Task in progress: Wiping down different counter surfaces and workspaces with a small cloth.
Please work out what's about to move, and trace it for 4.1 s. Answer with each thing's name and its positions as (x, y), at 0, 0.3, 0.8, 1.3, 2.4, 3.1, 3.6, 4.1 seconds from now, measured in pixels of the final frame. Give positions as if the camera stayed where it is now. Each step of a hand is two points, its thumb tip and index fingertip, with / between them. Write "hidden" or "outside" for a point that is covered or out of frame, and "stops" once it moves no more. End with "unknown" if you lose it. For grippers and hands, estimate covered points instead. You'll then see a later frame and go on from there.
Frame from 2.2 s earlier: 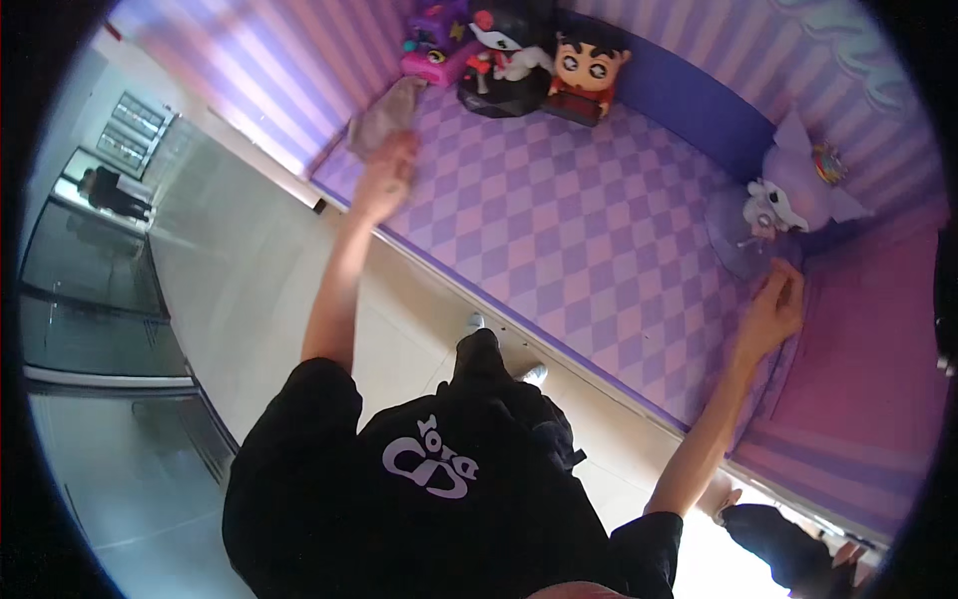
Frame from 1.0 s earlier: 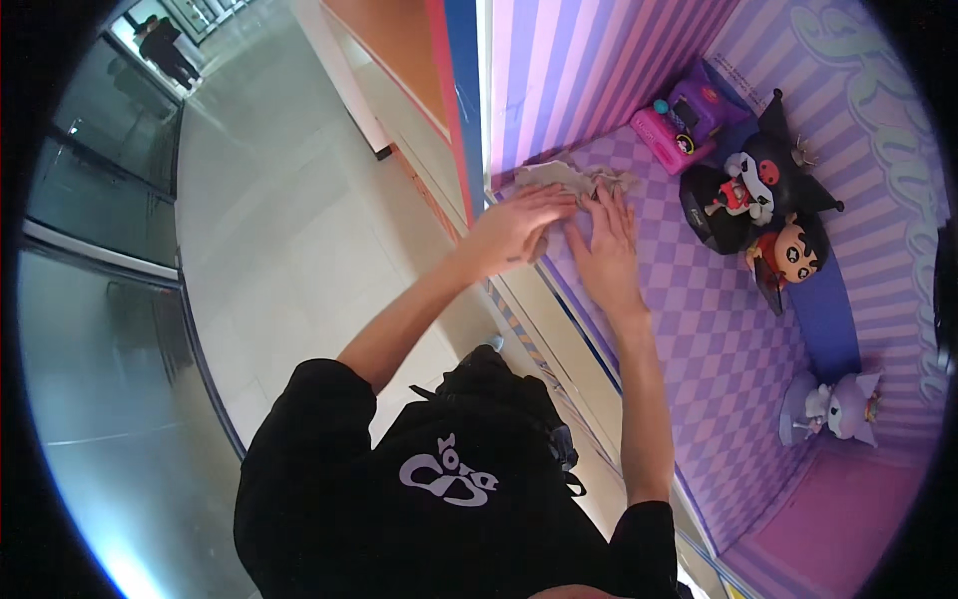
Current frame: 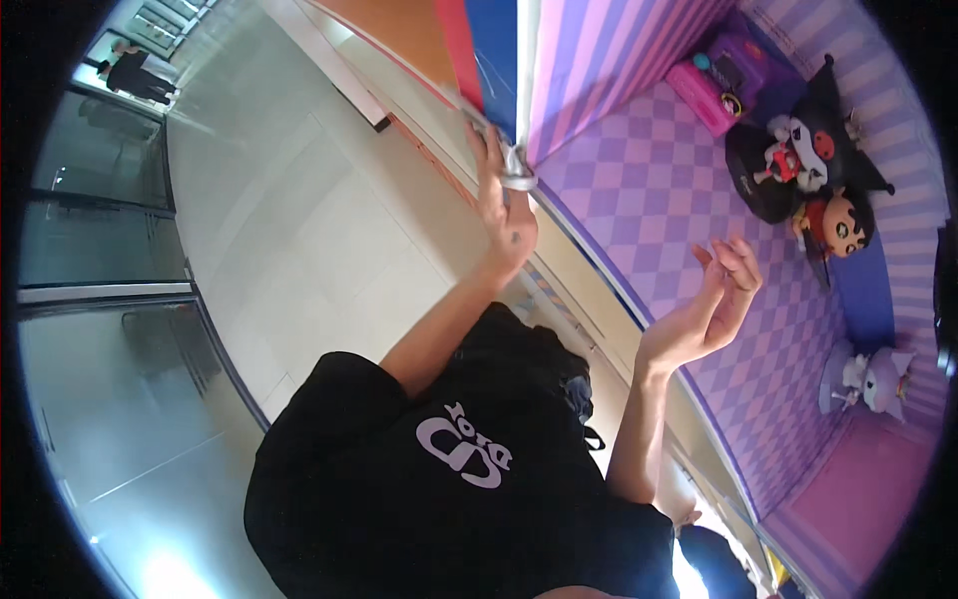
small gray cloth: (510, 165) (586, 255) (538, 282) (612, 343) (595, 344) (653, 307) (664, 293) (677, 288)
left hand: (521, 173)/(498, 131) (603, 283)/(607, 246) (537, 265)/(544, 259) (587, 344)/(599, 341) (587, 338)/(601, 332) (613, 320)/(638, 326) (631, 305)/(648, 306) (657, 291)/(653, 288)
right hand: (714, 264)/(710, 243) (618, 353)/(609, 347) (598, 359)/(600, 347) (597, 355)/(592, 344) (586, 345)/(597, 337) (645, 355)/(653, 332) (671, 333)/(673, 318) (680, 316)/(682, 304)

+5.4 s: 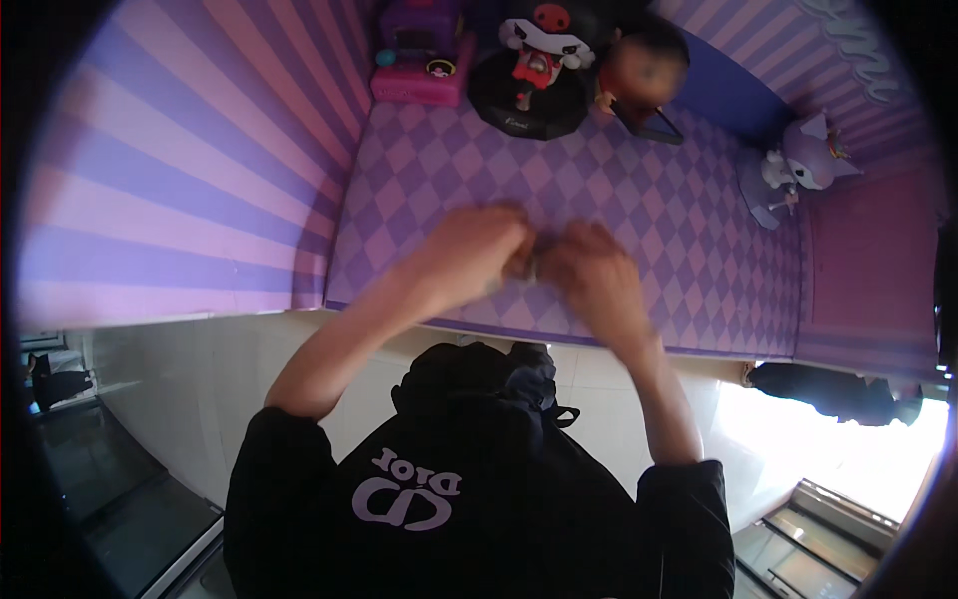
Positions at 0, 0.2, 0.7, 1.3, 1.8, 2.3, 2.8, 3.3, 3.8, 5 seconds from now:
small gray cloth: (534, 258) (543, 215) (536, 197) (520, 199) (474, 187) (572, 256) (506, 253) (462, 242) (414, 150) (404, 122)
left hand: (507, 256)/(512, 252) (512, 221)/(523, 214) (503, 215)/(517, 203) (515, 206)/(520, 195) (465, 211)/(472, 191) (534, 290)/(567, 272) (479, 298)/(504, 268) (461, 274)/(462, 244) (417, 178)/(411, 146) (407, 159)/(411, 140)
right hand: (564, 268)/(556, 265) (565, 226)/(558, 223) (551, 207)/(543, 195) (543, 203)/(535, 196) (596, 158)/(588, 150) (602, 152)/(598, 144) (603, 148)/(599, 139) (590, 156)/(584, 149) (577, 162)/(570, 156) (570, 171)/(563, 162)

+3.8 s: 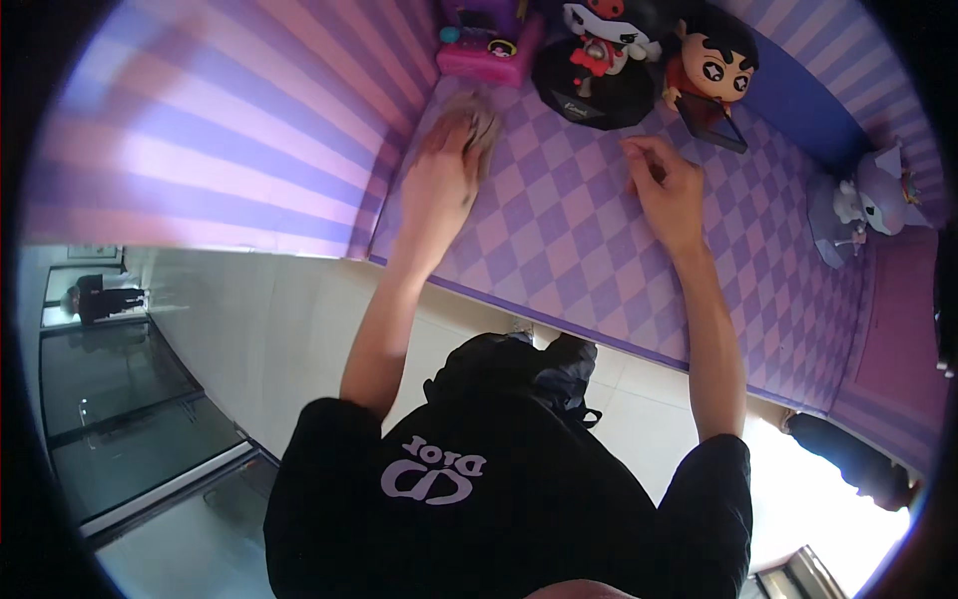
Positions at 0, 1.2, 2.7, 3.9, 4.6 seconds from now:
small gray cloth: (473, 127) (467, 100) (567, 203) (723, 300) (701, 335)
left hand: (474, 154)/(471, 123) (468, 135)/(473, 117) (537, 198)/(544, 177) (716, 224)/(719, 229) (708, 239)/(710, 241)
right hand: (633, 156)/(627, 149) (624, 165)/(619, 155) (581, 205)/(570, 172) (721, 321)/(736, 302) (700, 359)/(727, 333)

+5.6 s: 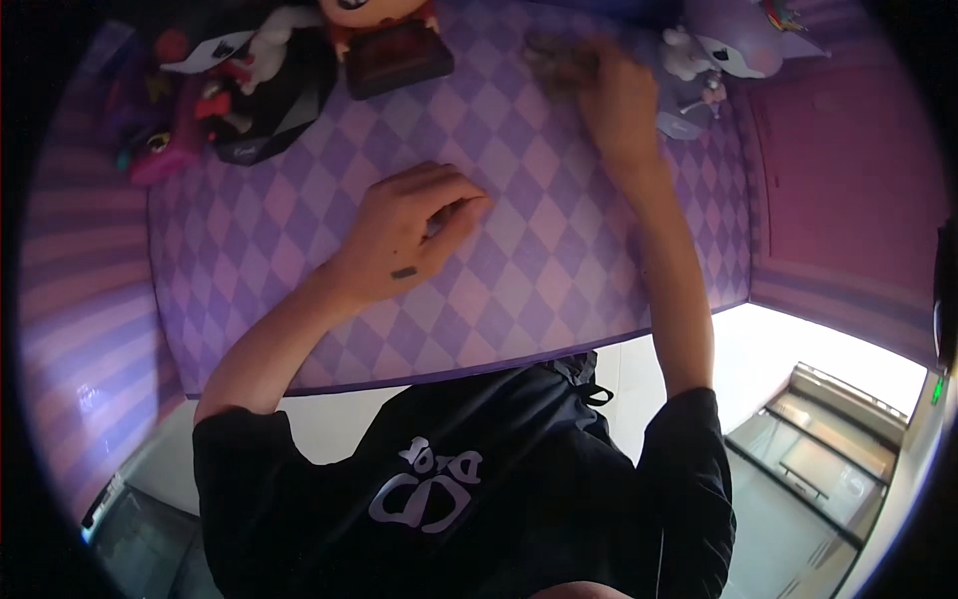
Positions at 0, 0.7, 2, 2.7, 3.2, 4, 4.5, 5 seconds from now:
small gray cloth: (560, 63) (546, 247) (663, 247) (566, 30) (607, 307) (550, 44) (580, 293) (508, 2)
right hand: (574, 76)/(580, 58) (556, 261)/(568, 244) (665, 260)/(678, 255) (569, 38)/(582, 34) (612, 324)/(621, 314) (556, 48)/(574, 48) (594, 330)/(607, 319) (523, 23)/(538, 31)

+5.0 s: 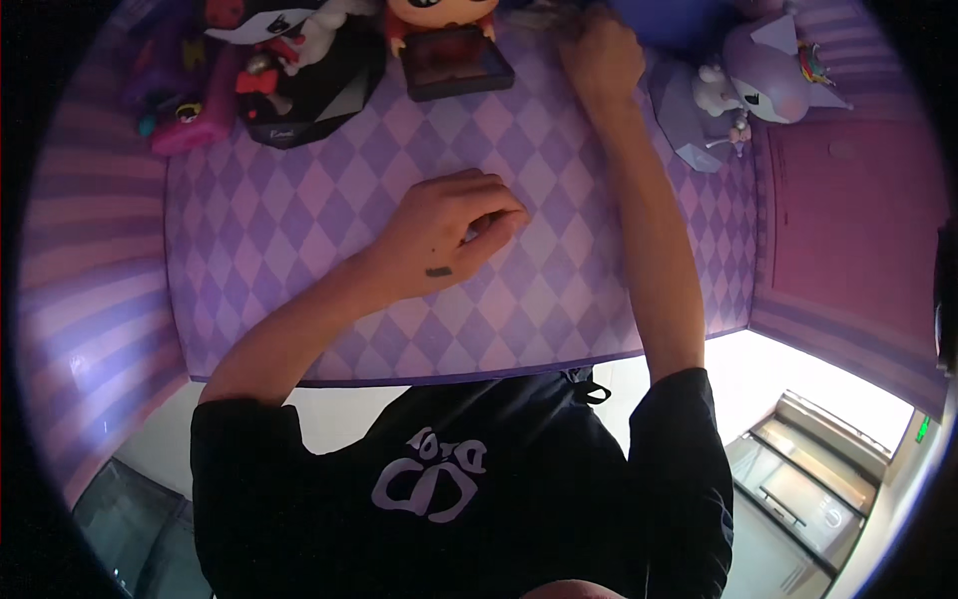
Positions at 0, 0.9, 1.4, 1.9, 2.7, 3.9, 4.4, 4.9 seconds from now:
small gray cloth: (551, 18) (652, 273) (596, 139) (574, 24) (622, 231) (580, 121) (641, 254) (589, 40)
right hand: (563, 41)/(576, 49) (660, 329)/(683, 292) (613, 138)/(622, 121) (587, 30)/(594, 24) (630, 267)/(630, 247) (598, 134)/(593, 120) (629, 273)/(639, 263) (594, 53)/(592, 49)

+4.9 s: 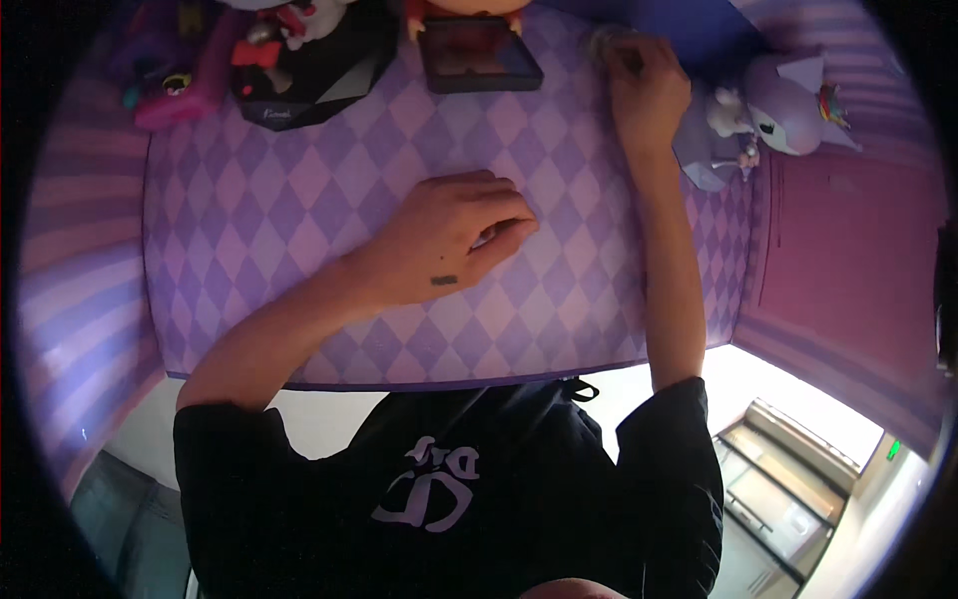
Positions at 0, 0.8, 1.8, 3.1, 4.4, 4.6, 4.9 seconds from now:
small gray cloth: (611, 45) (605, 225) (662, 257) (539, 114) (563, 242) (630, 228) (621, 211)
left hand: (519, 228)/(521, 232) (506, 225)/(513, 224) (497, 215)/(506, 217) (430, 104)/(465, 119) (448, 131)/(476, 152) (465, 133)/(486, 154) (462, 137)/(487, 159)
right hand: (614, 59)/(613, 54) (601, 272)/(609, 265) (657, 284)/(662, 280) (534, 146)/(537, 138) (594, 313)/(593, 300) (688, 263)/(692, 247) (640, 222)/(643, 198)

